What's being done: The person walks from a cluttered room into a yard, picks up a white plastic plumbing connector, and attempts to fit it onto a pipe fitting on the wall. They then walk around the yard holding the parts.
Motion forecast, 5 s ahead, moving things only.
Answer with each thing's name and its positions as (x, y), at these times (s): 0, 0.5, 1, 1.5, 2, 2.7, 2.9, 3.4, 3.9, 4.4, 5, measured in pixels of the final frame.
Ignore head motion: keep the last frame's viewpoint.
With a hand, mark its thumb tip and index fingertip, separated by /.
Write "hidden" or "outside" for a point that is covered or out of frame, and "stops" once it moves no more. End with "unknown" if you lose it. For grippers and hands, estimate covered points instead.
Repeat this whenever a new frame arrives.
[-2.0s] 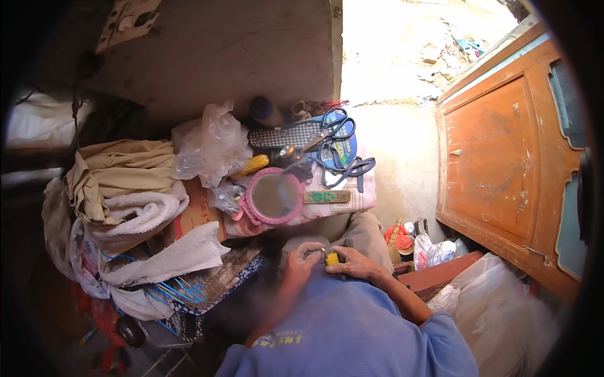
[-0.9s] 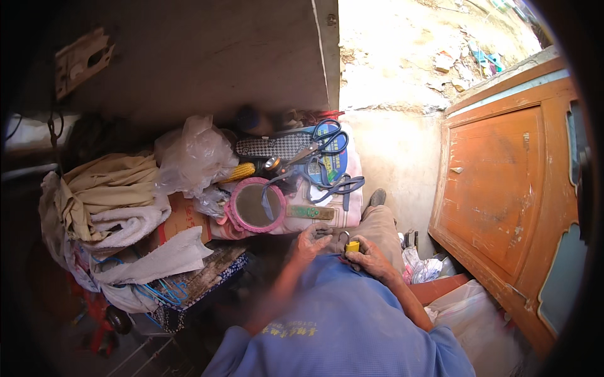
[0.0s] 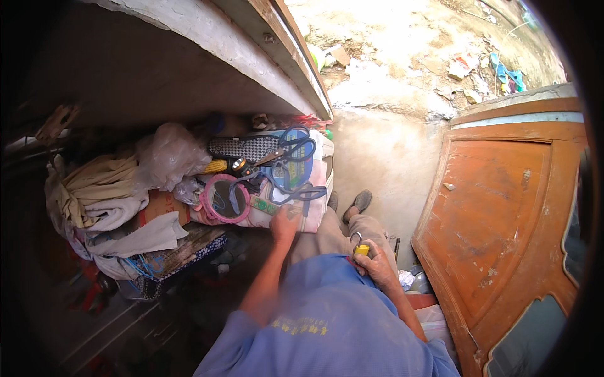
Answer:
yellow padlock with key on a red cord: (361, 250) (350, 246) (401, 218) (426, 180) (412, 110) (393, 12) outside hidden outside outside outside
left hand: (300, 213)/(290, 207) (299, 215)/(294, 209) (268, 121)/(254, 117) (268, 102)/(256, 109) (257, 110)/(253, 117) (279, 93)/(284, 104) (278, 87)/(279, 96) (259, 56)/(257, 65) (270, 36)/(253, 46) (279, 41)/(263, 50) (278, 47)/(261, 52)
right hand: (357, 255)/(355, 247) (346, 253)/(345, 244) (391, 225)/(390, 221) (416, 188)/(413, 185) (402, 121)/(401, 122) (393, 31)/(375, 24) (378, 1)/outside outside outside outside outside

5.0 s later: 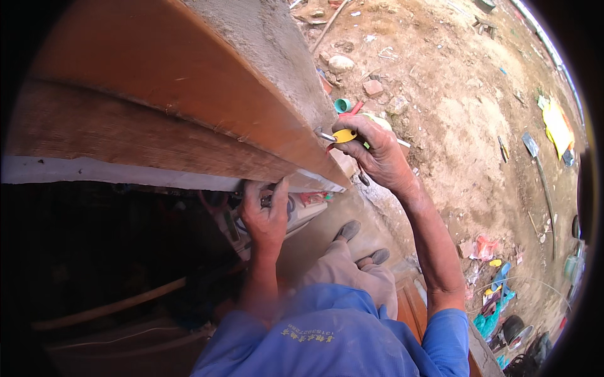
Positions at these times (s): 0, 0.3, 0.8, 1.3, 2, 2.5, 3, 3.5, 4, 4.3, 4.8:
yellow padlock with key on a red cord: (344, 136) (338, 136) (312, 140) (305, 132) (305, 132) hidden hidden hidden hidden hidden hidden
left hand: (283, 182)/(271, 175) (279, 181)/(266, 169) (257, 173)/(246, 171) (256, 171)/(246, 171) (247, 164)/(236, 161) (333, 190)/(328, 201) (376, 188)/(371, 197) (431, 180)/(421, 186) (505, 173)/(494, 177) (522, 173)/(511, 175) (545, 160)/(536, 160)
right hand: (341, 144)/(339, 126) (337, 145)/(338, 125) (322, 156)/(328, 145) (361, 210)/(370, 199) (383, 285)/(384, 280) (397, 270)/(395, 269) (437, 257)/(440, 262) (460, 247)/(461, 247) (488, 235)/(485, 238) (508, 230)/(502, 236) (524, 228)/(518, 233)

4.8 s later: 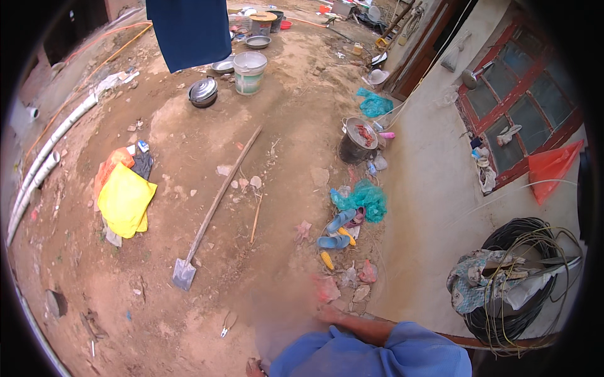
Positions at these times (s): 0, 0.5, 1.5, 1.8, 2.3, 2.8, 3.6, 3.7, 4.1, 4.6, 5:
left hand: (248, 359)/(254, 359) (201, 288)/(203, 291) (250, 178)/(248, 192) (254, 132)/(252, 143) (265, 108)/(265, 116) (271, 80)/(270, 86) (284, 55)/(283, 61) (290, 52)/(288, 59) (298, 49)/(296, 55) (300, 44)/(297, 49) (302, 40)/(299, 44)
right hand: (314, 316)/(318, 311) (331, 255)/(327, 261) (344, 174)/(342, 182) (344, 145)/(345, 156) (337, 111)/(339, 123) (334, 90)/(337, 100) (334, 70)/(337, 77) (337, 70)/(339, 77) (343, 70)/(346, 76) (344, 59)/(346, 65) (346, 53)/(348, 59)

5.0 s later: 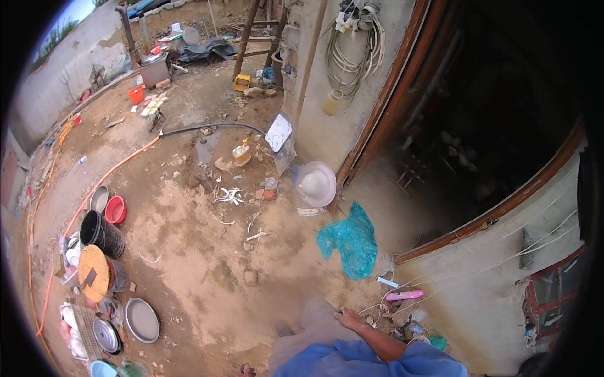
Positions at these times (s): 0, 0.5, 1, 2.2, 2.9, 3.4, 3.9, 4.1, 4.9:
left hand: (248, 364)/(245, 362) (260, 356)/(254, 352) (256, 329)/(251, 328) (242, 275)/(242, 278) (254, 222)/(252, 227) (318, 62)/(315, 59) (339, 30)/(333, 29) (341, 27)/(337, 27) (337, 23)/(334, 16)
right hand: (333, 314)/(339, 312) (342, 302)/(346, 301) (342, 262)/(346, 263) (404, 55)/(409, 63) (399, 41)/(407, 51) stops

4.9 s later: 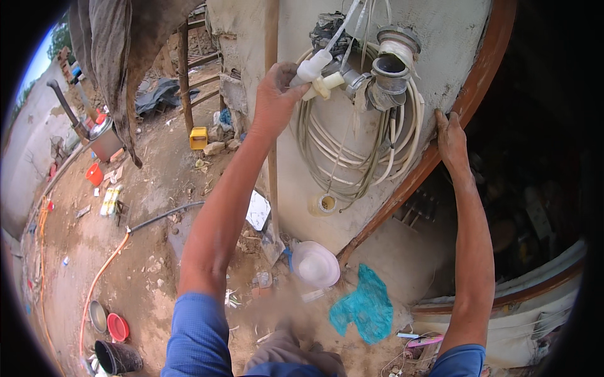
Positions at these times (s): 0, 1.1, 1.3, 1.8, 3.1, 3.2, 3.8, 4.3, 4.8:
white plastic plumbing connector: (310, 71) (354, 13) (350, 22) (340, 16) (332, 22) (332, 23) (327, 22) stops
left hand: (308, 87)/(297, 67) (357, 35)/(354, 28) (352, 42)/(344, 33) (340, 39)/(334, 27) (345, 41)/(330, 18) (344, 40)/(329, 19) (339, 38)/(331, 26) (337, 45)/(333, 23) (338, 43)/(326, 21)
right hand: (438, 112)/(445, 122) (437, 114)/(444, 127) (446, 105)/(459, 124) outside/(393, 17) (354, 4)/(359, 26) (351, 7)/(358, 30) (348, 10)/(356, 32) (333, 14)/(353, 32) (335, 13)/(355, 28)

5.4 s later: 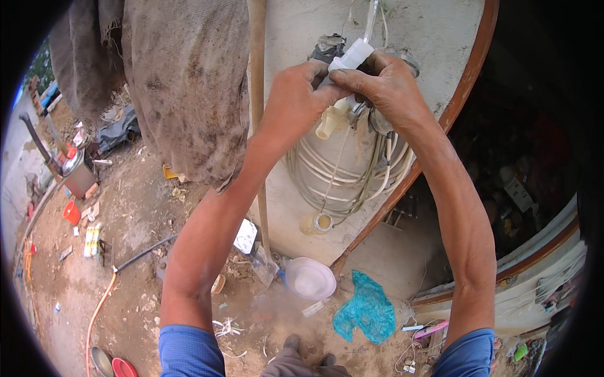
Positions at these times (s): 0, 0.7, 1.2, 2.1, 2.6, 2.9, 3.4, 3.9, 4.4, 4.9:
white plastic plumbing connector: (343, 68) (343, 101) (347, 94) (349, 103) (355, 103) (353, 106) (346, 100) (349, 97) (351, 94) (353, 99)
left hand: (342, 91)/(334, 82) (343, 129)/(343, 119) (348, 119)/(347, 109) (355, 124)/(343, 107) (365, 120)/(346, 98) (365, 122)/(346, 104) (365, 118)/(341, 105) (367, 118)/(347, 96) (368, 116)/(352, 97) (368, 121)/(357, 109)
right hand: (338, 77)/(345, 75) (334, 112)/(343, 109) (340, 110)/(340, 101) (363, 73)/(366, 98) (366, 76)/(377, 94) (364, 80)/(373, 100) (351, 77)/(363, 92) (354, 78)/(367, 91) (358, 77)/(370, 90) (354, 81)/(371, 93)

